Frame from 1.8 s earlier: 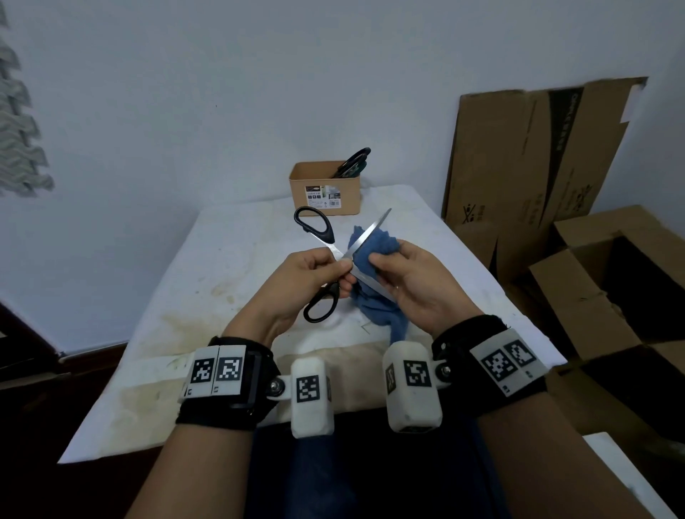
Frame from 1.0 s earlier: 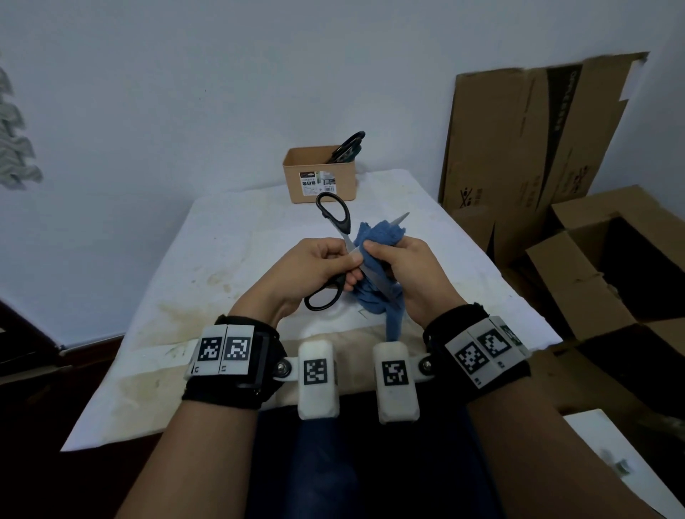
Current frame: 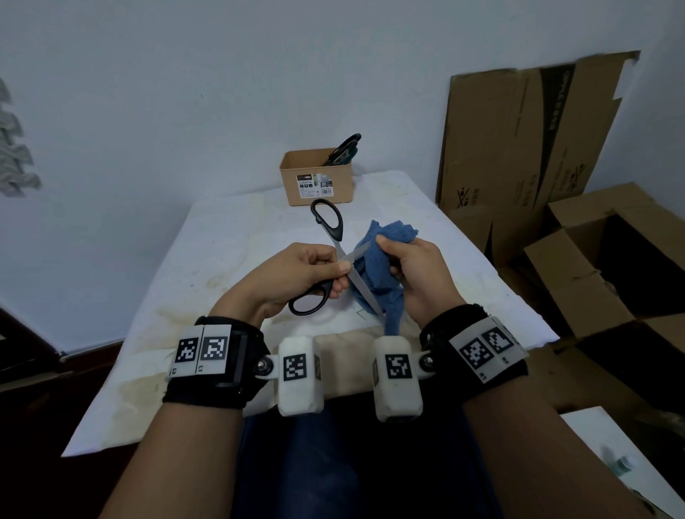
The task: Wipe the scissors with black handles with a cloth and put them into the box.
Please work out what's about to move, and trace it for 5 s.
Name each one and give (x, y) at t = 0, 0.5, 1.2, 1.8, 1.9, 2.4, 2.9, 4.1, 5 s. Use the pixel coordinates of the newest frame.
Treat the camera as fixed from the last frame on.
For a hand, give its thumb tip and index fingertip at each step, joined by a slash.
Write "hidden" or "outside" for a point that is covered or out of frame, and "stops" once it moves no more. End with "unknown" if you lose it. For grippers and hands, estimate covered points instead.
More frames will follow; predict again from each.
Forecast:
black-handled scissors: (345, 260) (341, 264) (305, 240) (318, 191) (318, 190) (326, 166) (314, 195) (329, 231) (304, 250)
blue cloth: (382, 270) (384, 267) (378, 256) (378, 255) (378, 255) (378, 255) (378, 255) (378, 255) (382, 260)
left hand: (350, 266)/(343, 280) (345, 268)/(339, 282) (308, 243)/(311, 256) (305, 189)/(297, 181) (300, 185)/(291, 178) (314, 179)/(310, 180) (311, 194)/(313, 200) (328, 225)/(325, 239) (303, 245)/(299, 259)
right hand: (378, 237)/(376, 239) (388, 233)/(384, 234) (381, 225)/(390, 220) (362, 151)/(335, 185) (340, 172)/(324, 191) (360, 211)/(350, 196) (354, 230)/(344, 212) (349, 197)/(345, 224) (375, 306)/(362, 290)

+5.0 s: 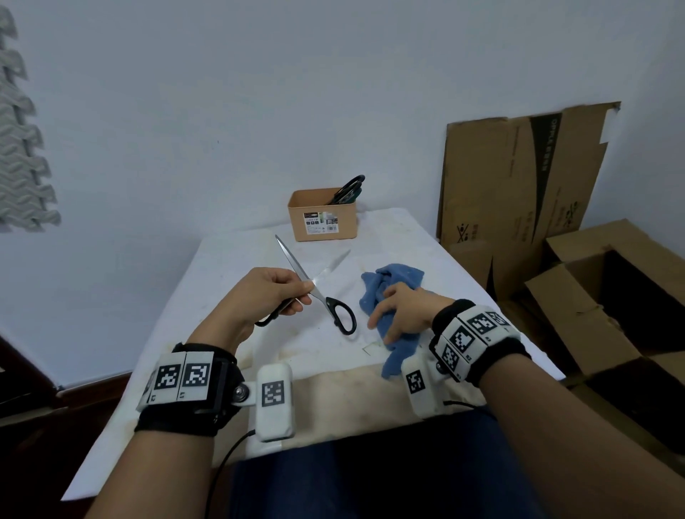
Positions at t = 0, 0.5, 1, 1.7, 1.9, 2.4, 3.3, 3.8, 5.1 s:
black-handled scissors: (312, 287) (315, 294) (328, 304) (328, 298) (316, 293) (319, 281) (322, 216) (317, 196) (330, 190)
blue cloth: (390, 300) (390, 293) (362, 306) (367, 303) (378, 300) (374, 308) stops
left hand: (311, 282)/(307, 296) (317, 289)/(312, 301) (329, 299)/(321, 309) (326, 293)/(315, 305) (316, 288)/(307, 303) (317, 278)/(314, 290) (313, 224)/(325, 218) (312, 198)/(315, 190) (286, 209)/(285, 202)
right hand: (381, 342)/(368, 326) (400, 266)/(402, 272) (337, 284)/(337, 287) (354, 270)/(351, 280) (391, 263)/(387, 272) (376, 246)/(370, 255) (347, 227)/(335, 229) (336, 196)/(324, 192) (347, 167)/(353, 172)

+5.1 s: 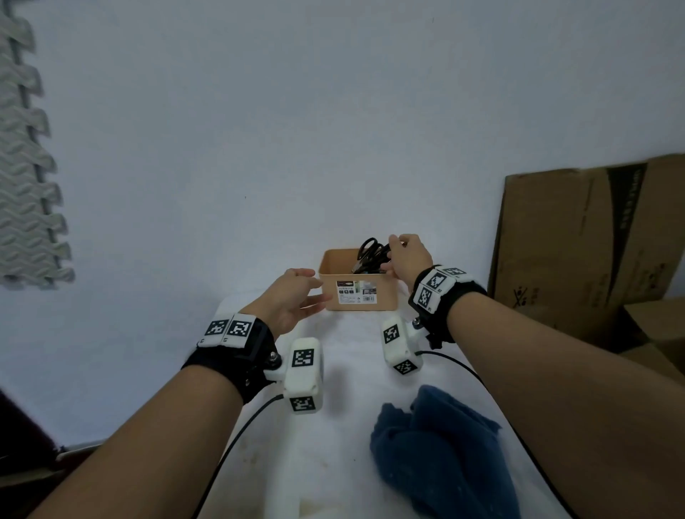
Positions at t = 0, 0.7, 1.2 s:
blue cloth: (443, 455) (444, 477) (420, 312)
left hand: (317, 285)/(316, 274) (375, 361)/(374, 341) (348, 342)/(347, 327)
right hand: (392, 234)/(397, 237) (442, 443)/(456, 407) (421, 297)/(425, 309)

